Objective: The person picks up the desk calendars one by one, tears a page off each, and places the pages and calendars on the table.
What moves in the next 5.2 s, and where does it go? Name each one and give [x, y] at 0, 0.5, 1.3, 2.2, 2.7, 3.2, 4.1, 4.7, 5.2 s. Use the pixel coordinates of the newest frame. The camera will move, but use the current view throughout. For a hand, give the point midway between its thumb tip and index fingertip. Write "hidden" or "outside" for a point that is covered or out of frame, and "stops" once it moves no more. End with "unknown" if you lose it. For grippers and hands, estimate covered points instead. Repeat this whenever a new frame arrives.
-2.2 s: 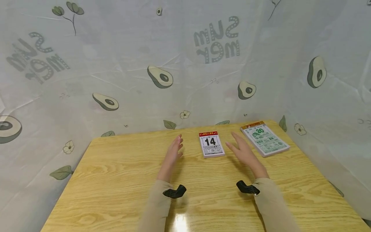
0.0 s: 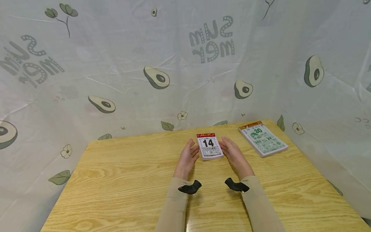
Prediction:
small tear-off calendar with red header: [209, 146] [207, 146] [204, 149] [201, 145] [199, 144] [196, 147] [189, 154] [187, 155] [186, 155]
calendar page with black number 14: [210, 147] [208, 147] [204, 149] [201, 145] [199, 144] [196, 148] [189, 155] [187, 156] [186, 156]
left hand: [197, 141] [196, 142] [199, 147] [194, 144] [192, 143] [188, 147] [182, 154] [178, 153] [178, 153]
right hand: [227, 137] [225, 137] [221, 138] [217, 138] [214, 139] [210, 143] [203, 149] [201, 150] [200, 149]

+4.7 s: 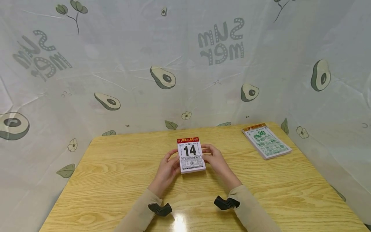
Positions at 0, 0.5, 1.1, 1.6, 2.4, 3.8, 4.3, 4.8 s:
right hand: [205, 151] [204, 149] [194, 153] [188, 164] [190, 165] [194, 160] [197, 156] [199, 154]

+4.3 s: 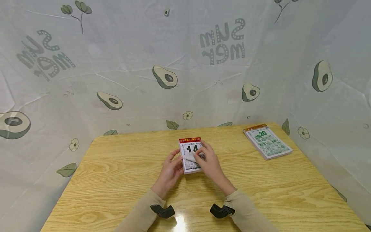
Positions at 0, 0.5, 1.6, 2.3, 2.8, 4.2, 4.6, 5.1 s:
calendar page with black number 14: [192, 153] [192, 153] [195, 150] [195, 150] [195, 149] [199, 146] stops
right hand: [198, 156] [200, 153] [208, 148] [208, 148] [208, 147] [213, 146] stops

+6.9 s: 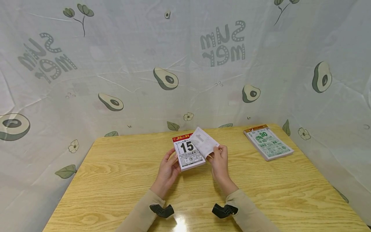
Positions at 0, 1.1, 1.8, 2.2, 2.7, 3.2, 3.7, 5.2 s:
small tear-off calendar with red header: [188, 151] [187, 151] [187, 150] [186, 150] [186, 150] [186, 149] [184, 148] [176, 146]
left hand: [180, 150] [178, 150] [178, 150] [177, 149] [177, 149] [177, 149] [175, 148] [168, 145]

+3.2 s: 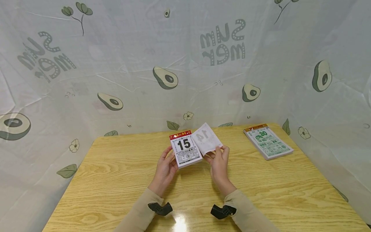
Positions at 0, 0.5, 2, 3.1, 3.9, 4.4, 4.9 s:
small tear-off calendar with red header: [185, 149] [183, 148] [175, 145] [162, 144] [149, 146] [142, 149] [136, 152]
calendar page with black number 14: [206, 139] [205, 138] [206, 139] [208, 148] [199, 146] [192, 146] [181, 149]
left hand: [177, 149] [175, 147] [167, 144] [153, 142] [141, 143] [135, 146] [129, 148]
right hand: [221, 145] [220, 145] [221, 144] [216, 145] [209, 146] [202, 147] [192, 147]

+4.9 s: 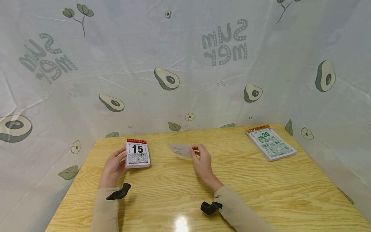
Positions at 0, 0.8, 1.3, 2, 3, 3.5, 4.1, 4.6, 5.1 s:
small tear-off calendar with red header: [137, 153] [133, 156] [131, 158] [127, 158] [124, 159] stops
calendar page with black number 14: [183, 151] [174, 147] [171, 147] [165, 152] [163, 160] [160, 160] [155, 158] [152, 157] [151, 157]
left hand: [130, 149] [126, 152] [123, 152] [116, 154] [115, 159] [114, 159] [114, 159] [112, 156] [109, 154]
right hand: [193, 149] [184, 145] [182, 144] [174, 151] [165, 169] [159, 169] [152, 169] [150, 168] [148, 169]

